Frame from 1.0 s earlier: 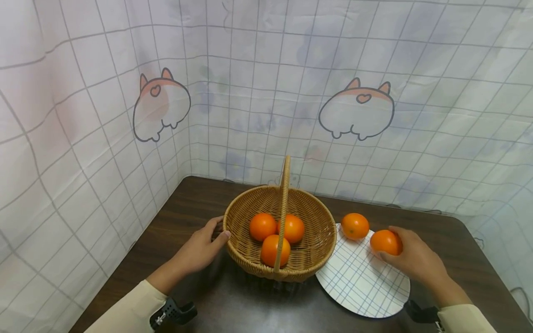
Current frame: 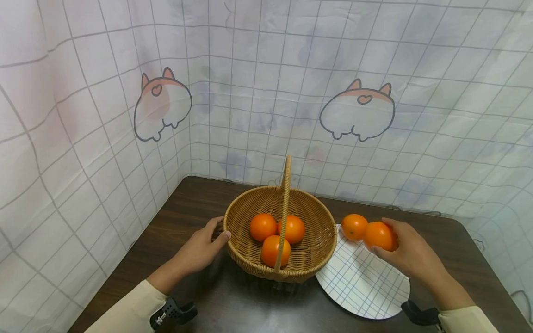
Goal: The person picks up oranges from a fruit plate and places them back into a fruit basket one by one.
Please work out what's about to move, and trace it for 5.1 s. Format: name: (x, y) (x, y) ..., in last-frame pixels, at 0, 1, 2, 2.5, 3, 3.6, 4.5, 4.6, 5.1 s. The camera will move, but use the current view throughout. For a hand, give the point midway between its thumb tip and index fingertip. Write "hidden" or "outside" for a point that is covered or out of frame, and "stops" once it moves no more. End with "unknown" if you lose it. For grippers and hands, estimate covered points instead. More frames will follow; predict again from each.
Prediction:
orange: (380, 237) (365, 230) (348, 228) (339, 229) (332, 230) (324, 233) (299, 250) stops
right hand: (370, 231) (358, 225) (342, 225) (334, 225) (328, 226) (320, 229) (323, 227) (324, 227) (337, 230)

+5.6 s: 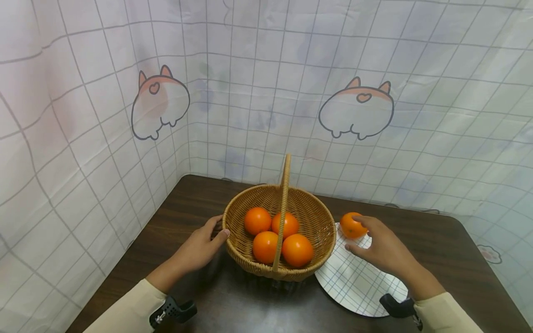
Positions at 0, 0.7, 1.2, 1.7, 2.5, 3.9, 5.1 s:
orange: (354, 226) (354, 226) (354, 226) (354, 225) (354, 227) (352, 215) (319, 215)
right hand: (346, 229) (351, 225) (351, 223) (351, 220) (348, 222) (347, 213) (315, 213)

